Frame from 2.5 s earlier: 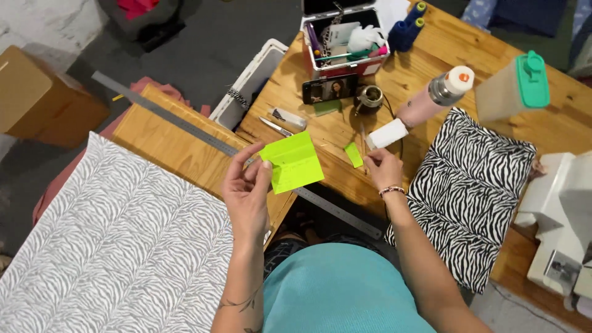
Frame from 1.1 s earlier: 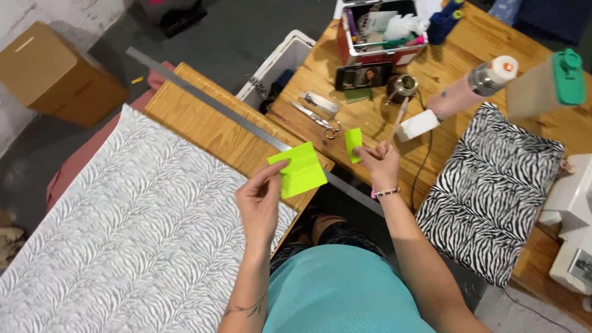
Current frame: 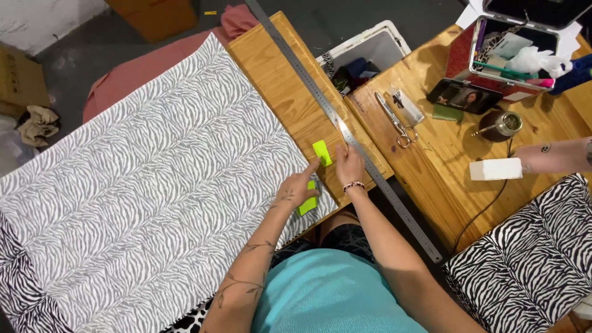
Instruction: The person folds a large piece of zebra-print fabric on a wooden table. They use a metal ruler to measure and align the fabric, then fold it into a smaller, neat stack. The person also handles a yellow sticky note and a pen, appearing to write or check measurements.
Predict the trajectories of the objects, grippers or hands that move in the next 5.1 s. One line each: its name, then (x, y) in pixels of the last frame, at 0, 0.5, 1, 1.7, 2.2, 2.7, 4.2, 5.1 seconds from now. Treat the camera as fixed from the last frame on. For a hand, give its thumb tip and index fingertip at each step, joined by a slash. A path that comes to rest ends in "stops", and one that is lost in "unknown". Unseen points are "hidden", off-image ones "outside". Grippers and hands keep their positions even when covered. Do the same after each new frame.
orange ballpoint pen: (344, 137) (342, 144) (341, 149) stops
left hand: (317, 191)/(317, 160) (321, 175)/(316, 156) (317, 171)/(316, 165) (314, 174)/(315, 162) stops
right hand: (335, 148)/(343, 158) (321, 146)/(323, 144) (319, 146)/(319, 144) (320, 145)/(321, 143) stops

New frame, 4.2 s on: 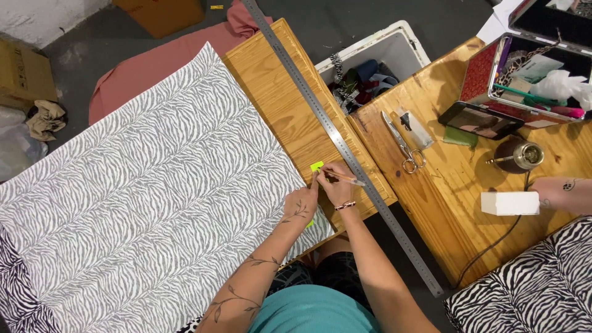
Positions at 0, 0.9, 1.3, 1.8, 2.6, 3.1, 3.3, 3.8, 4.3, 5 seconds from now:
large neon yellow-green note: (310, 221) (310, 222) (309, 221) (296, 213) (307, 230) (327, 259) (341, 252) (345, 251) (348, 257) (357, 265)
orange ballpoint pen: (342, 177) (346, 178) (349, 173) (320, 202) (390, 285) outside outside outside outside outside
left hand: (312, 198)/(314, 180) (312, 201)/(315, 177) (312, 203)/(315, 176) (311, 206)/(303, 172) (287, 244)/(284, 211) (286, 266)/(273, 205) (301, 246)/(296, 197) (310, 246)/(314, 203) (318, 262)/(330, 225) (326, 275)/(339, 229)
right hand: (321, 172)/(321, 170) (324, 172)/(325, 170) (327, 171)/(328, 168) (332, 191)/(320, 181) (332, 232)/(341, 203) (357, 265)/(369, 244) (368, 270)/(383, 247) (374, 266)/(388, 246) (376, 261)/(389, 242) (384, 269)/(397, 247)

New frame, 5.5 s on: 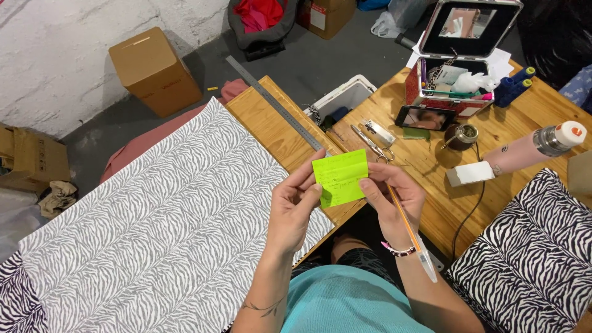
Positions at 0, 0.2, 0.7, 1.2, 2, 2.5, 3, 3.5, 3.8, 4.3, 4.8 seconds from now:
large neon yellow-green note: (341, 179) (343, 179) (342, 180) (342, 180) (342, 180) (347, 178) (348, 177) (347, 176) (344, 177) (351, 169) (351, 170)
left hand: (321, 189)/(321, 152) (322, 191)/(322, 152) (323, 189)/(322, 152) (324, 188)/(323, 153) (324, 192)/(324, 154) (331, 209)/(329, 154) (332, 214)/(325, 154) (330, 213)/(322, 154) (327, 213)/(320, 155) (331, 197)/(332, 177) (330, 199)/(326, 173)
right hand: (360, 181)/(367, 164) (362, 181)/(370, 165) (362, 182)/(370, 166) (361, 181)/(369, 165) (361, 182)/(369, 167) (368, 182)/(376, 168) (369, 181)/(379, 171) (367, 180)/(378, 171) (363, 181)/(374, 172) (370, 175)/(381, 166) (371, 174)/(382, 166)

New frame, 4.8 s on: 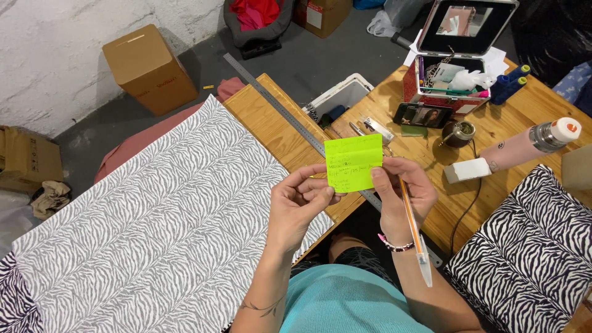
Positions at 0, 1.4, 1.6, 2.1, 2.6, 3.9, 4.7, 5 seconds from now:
left hand: (334, 193)/(330, 167) (342, 187)/(344, 174) (341, 186)/(342, 172) (339, 185)/(339, 169) (343, 183)/(344, 170) (344, 173)/(344, 166) (328, 170)/(330, 158) (335, 173)/(333, 157)
right hand: (374, 168)/(385, 160) (376, 169)/(387, 160) (373, 167)/(384, 159) (369, 165)/(380, 157) (373, 166)/(384, 158) (364, 168)/(375, 160) (364, 173)/(373, 165) (365, 173)/(374, 165)

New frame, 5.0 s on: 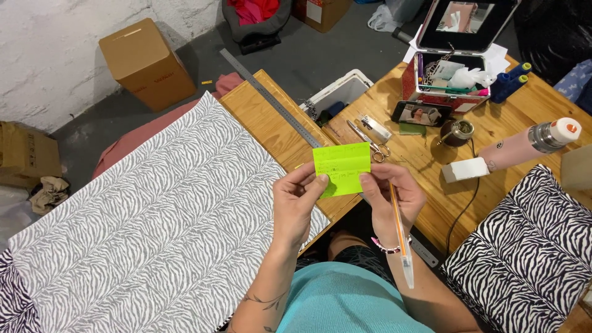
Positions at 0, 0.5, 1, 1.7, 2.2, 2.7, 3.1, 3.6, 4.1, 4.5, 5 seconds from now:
large neon yellow-green note: (342, 170) (341, 170) (341, 172) (337, 173) (335, 173) (346, 181) (340, 181) (337, 178) (342, 173) (351, 171) (351, 176)
orange ballpoint pen: (401, 231) (400, 231) (401, 232) (406, 232) (391, 232) (387, 223) (384, 223) (379, 226) (383, 230) (389, 229) (389, 231)
left hand: (328, 175)/(327, 158) (319, 181)/(323, 159) (314, 180)/(309, 142) (300, 171)/(307, 147) (300, 172)/(308, 150) (315, 182)/(324, 165) (320, 183)/(322, 170) (320, 185)/(320, 169) (329, 182)/(326, 167) (339, 180)/(336, 167) (351, 177)/(345, 168)
right hand: (359, 175)/(369, 167) (359, 174)/(370, 167) (359, 175)/(369, 168) (367, 176)/(364, 166) (353, 187)/(359, 167) (359, 174)/(358, 167) (351, 174)/(357, 167) (349, 176)/(371, 148) (355, 177)/(358, 164) (364, 174)/(367, 162) (362, 178)/(365, 166)

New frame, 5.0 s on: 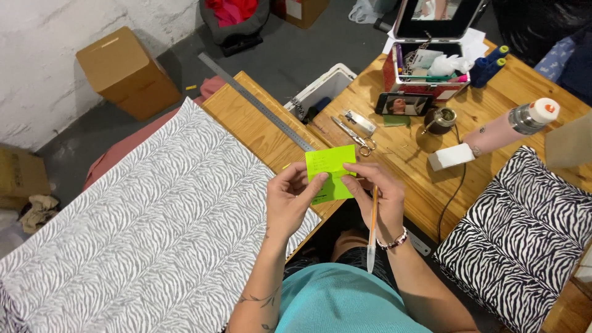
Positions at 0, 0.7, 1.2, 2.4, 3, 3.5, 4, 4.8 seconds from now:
large neon yellow-green note: (331, 174) (298, 213) (303, 204) (303, 204) (303, 204) (303, 204) (296, 176) (317, 167)
small neon yellow-green paper strip: (286, 167) (286, 167) (286, 167) (286, 167) (286, 167) (290, 172) (271, 142) hidden
orange ballpoint pen: (373, 227) (327, 183) (312, 173) (312, 173) (313, 173) (323, 167) (334, 181) (372, 186)
left hand: (331, 175)/(325, 166) (296, 206)/(291, 185) (302, 208)/(297, 191) (300, 202)/(296, 188) (300, 202)/(295, 187) (298, 199)/(290, 177) (293, 169)/(270, 151) (302, 170)/(301, 182)
right hand: (343, 175)/(344, 163) (299, 180)/(303, 177) (292, 174)/(293, 172) (294, 168)/(295, 167) (295, 168)/(296, 167) (302, 166)/(301, 164) (299, 168)/(300, 156) (319, 155)/(322, 138)

